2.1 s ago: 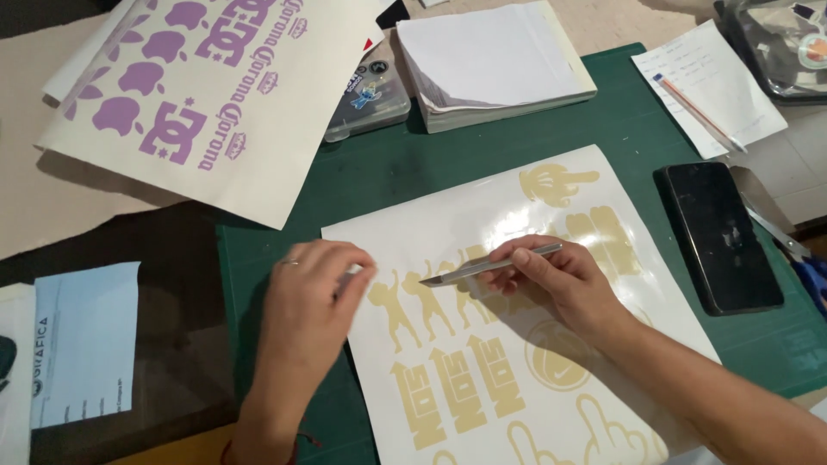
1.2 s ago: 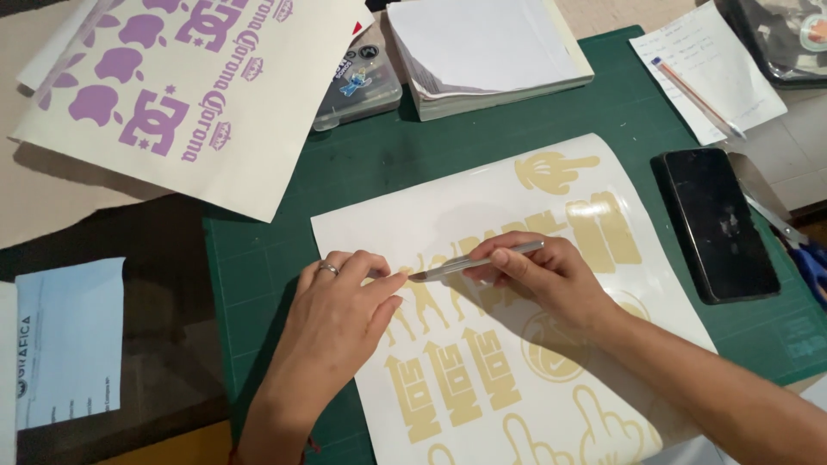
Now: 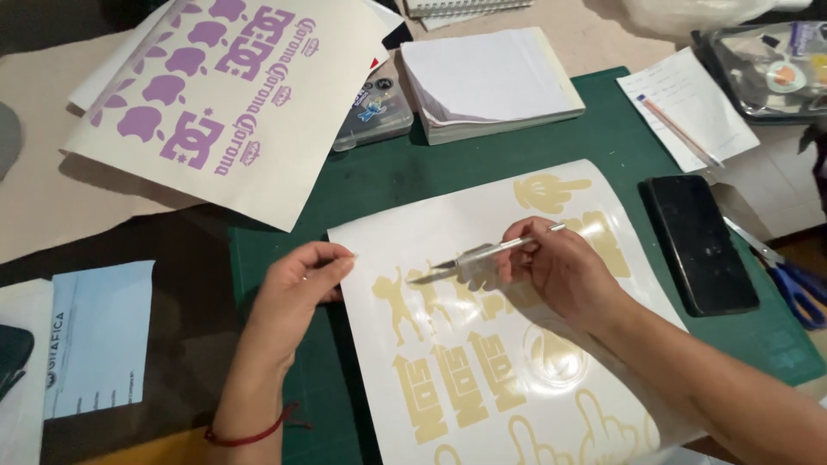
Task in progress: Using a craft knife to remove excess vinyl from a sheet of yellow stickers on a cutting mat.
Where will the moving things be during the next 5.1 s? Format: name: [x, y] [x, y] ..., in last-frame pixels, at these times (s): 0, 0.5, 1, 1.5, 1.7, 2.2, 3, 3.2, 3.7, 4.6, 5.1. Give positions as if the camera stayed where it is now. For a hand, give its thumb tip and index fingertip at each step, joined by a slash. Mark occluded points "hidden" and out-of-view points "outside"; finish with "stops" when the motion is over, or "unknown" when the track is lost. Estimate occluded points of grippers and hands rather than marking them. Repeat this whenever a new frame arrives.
silver craft knife: [494, 249] [558, 172] [493, 217] [471, 244] [467, 249] [461, 247] [452, 253] [450, 252] [451, 252] [447, 253] [449, 246]
sheet of yellow vinyl stickers: [514, 329] [528, 312] [510, 311] stops
left hand: [350, 261]/[352, 253] [368, 251]/[371, 248] [364, 251]/[369, 248] [380, 257]/[384, 252] [382, 255]/[384, 249] [382, 261]/[384, 257] [362, 274]/[363, 275] [366, 276]/[368, 278] [365, 281]/[373, 278] [374, 291]/[382, 280] [382, 274]/[377, 274]
right hand: [536, 222]/[503, 238] [602, 159]/[562, 162] [520, 192]/[502, 210] [489, 222]/[478, 237] [481, 229]/[469, 243] [471, 230]/[457, 242] [456, 244]/[445, 250] [454, 240]/[443, 249] [456, 242]/[446, 260] [450, 244]/[436, 261] [463, 228]/[441, 246]

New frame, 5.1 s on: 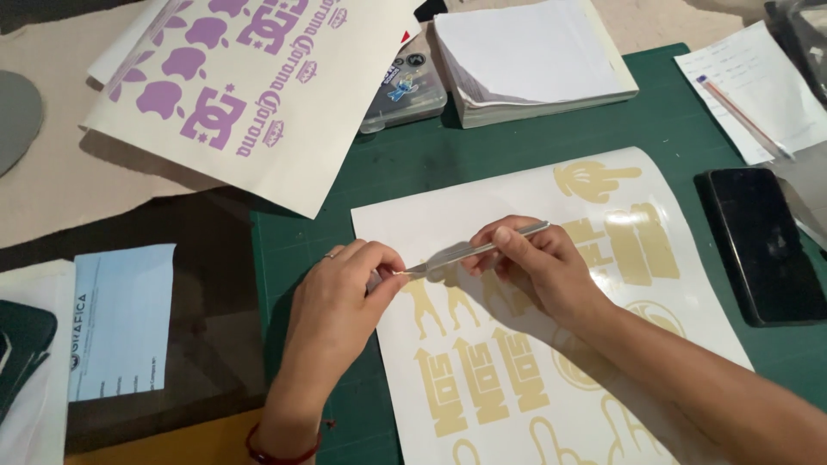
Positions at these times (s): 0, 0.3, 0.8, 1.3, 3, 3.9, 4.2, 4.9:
silver craft knife: [477, 251] [499, 223] [499, 219] [503, 216] [536, 359] [533, 357] [559, 359] outside
left hand: [403, 277]/[398, 278] [357, 262]/[351, 264] [357, 261]/[350, 258] [349, 242]/[343, 239] [359, 197]/[355, 200] [457, 280]/[454, 270] [451, 278]/[446, 267] [635, 336]/[649, 329]
right hand: [493, 232]/[468, 250] [534, 198]/[502, 217] [545, 195]/[508, 212] [549, 189]/[512, 208] outside/[536, 405] [542, 457]/[519, 389] [570, 449]/[546, 394] outside/[798, 399]

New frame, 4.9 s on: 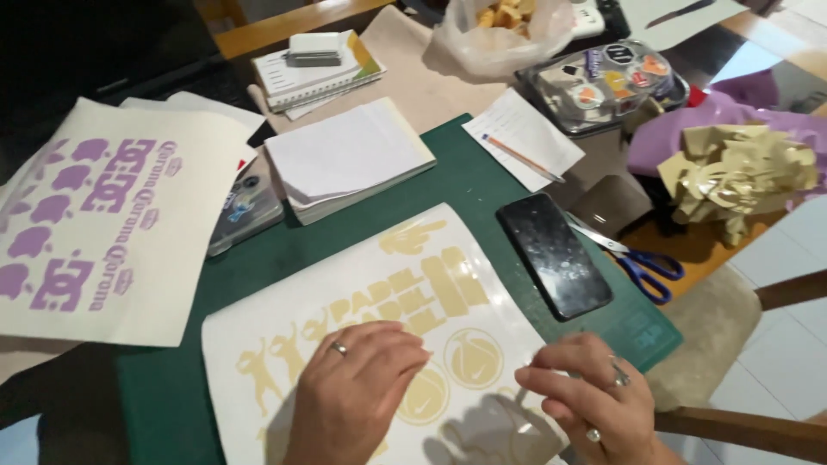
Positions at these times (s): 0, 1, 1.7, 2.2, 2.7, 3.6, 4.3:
silver craft knife: [589, 424] [589, 352] [596, 424] [590, 401] [565, 418] [630, 382] [523, 445]
sheet of yellow vinyl stickers: [382, 354] [382, 354] [382, 354] [382, 354] [382, 354] [379, 378] [312, 318]
left hand: [420, 360]/[422, 352] [513, 401]/[509, 324] [526, 412]/[550, 394] unknown
right hand: [552, 403]/[517, 373] [555, 320]/[554, 316] [530, 408]/[534, 380] [527, 437]/[532, 443] outside [542, 396]/[528, 369] outside

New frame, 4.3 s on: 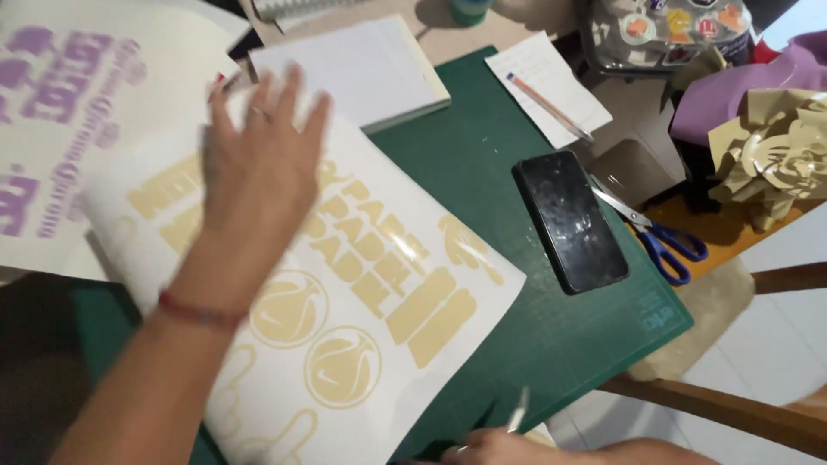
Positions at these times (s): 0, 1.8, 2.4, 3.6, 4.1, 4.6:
silver craft knife: [514, 420] [593, 357] [577, 355] [568, 358] [564, 363] [588, 382]
sheet of yellow vinyl stickers: [297, 271] [313, 324] stops
left hand: [292, 156]/[323, 105] [271, 423]/[254, 361] [286, 337]/[265, 273] [316, 398]/[320, 377] [459, 438]/[452, 391] [456, 431]/[453, 394]
right hand: outside/[418, 452] [544, 371]/[507, 353] [539, 369]/[491, 348] [543, 365]/[483, 341] [530, 361]/[479, 339] [546, 368]/[515, 335]

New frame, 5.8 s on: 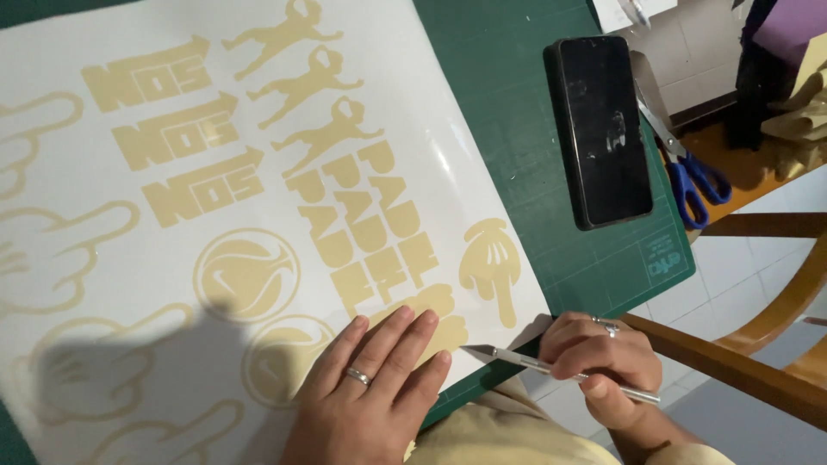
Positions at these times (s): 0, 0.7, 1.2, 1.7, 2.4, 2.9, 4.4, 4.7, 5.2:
silver craft knife: [561, 372] [558, 362] [557, 355] [558, 352] [555, 354] stops
left hand: [438, 367]/[446, 358] [431, 371]/[437, 359] [432, 367]/[438, 358] [426, 373]/[443, 347] [434, 358]/[450, 340] [435, 354]/[451, 339] [445, 334]/[440, 339] [440, 333]/[436, 339] [433, 322]/[432, 329]
right hand: [584, 373]/[555, 373] [573, 348]/[554, 360] [569, 333]/[550, 352] [569, 331]/[549, 350] [565, 336]/[545, 352] [568, 335]/[543, 353] [568, 335]/[544, 352] [568, 334]/[545, 353] [555, 343]/[535, 359]

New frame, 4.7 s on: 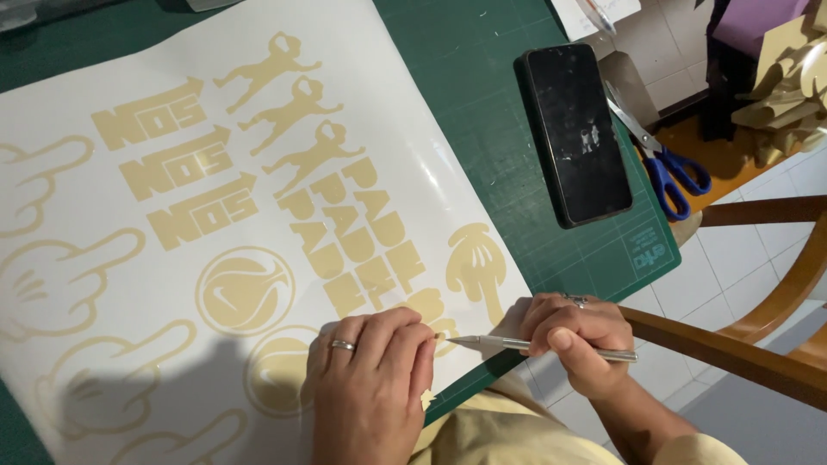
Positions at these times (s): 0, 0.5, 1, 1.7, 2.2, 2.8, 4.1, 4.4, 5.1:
silver craft knife: [540, 347] [534, 350] [532, 351] [535, 340] [550, 380] [523, 365] [516, 364] stops
left hand: [427, 335]/[424, 341] [419, 325]/[419, 331] [414, 327]/[415, 327] [361, 380]/[401, 375] [387, 372]/[386, 373] [363, 391]/[393, 377] [395, 380]/[410, 357] [391, 421]/[408, 359] [387, 395]/[374, 406]
right hand: [550, 329]/[533, 350] [537, 338]/[522, 355] [535, 339]/[519, 354] [564, 325]/[535, 342] [560, 378]/[540, 379] [525, 338]/[519, 370] [512, 344]/[509, 369] [515, 343]/[506, 369] [509, 347]/[506, 371]

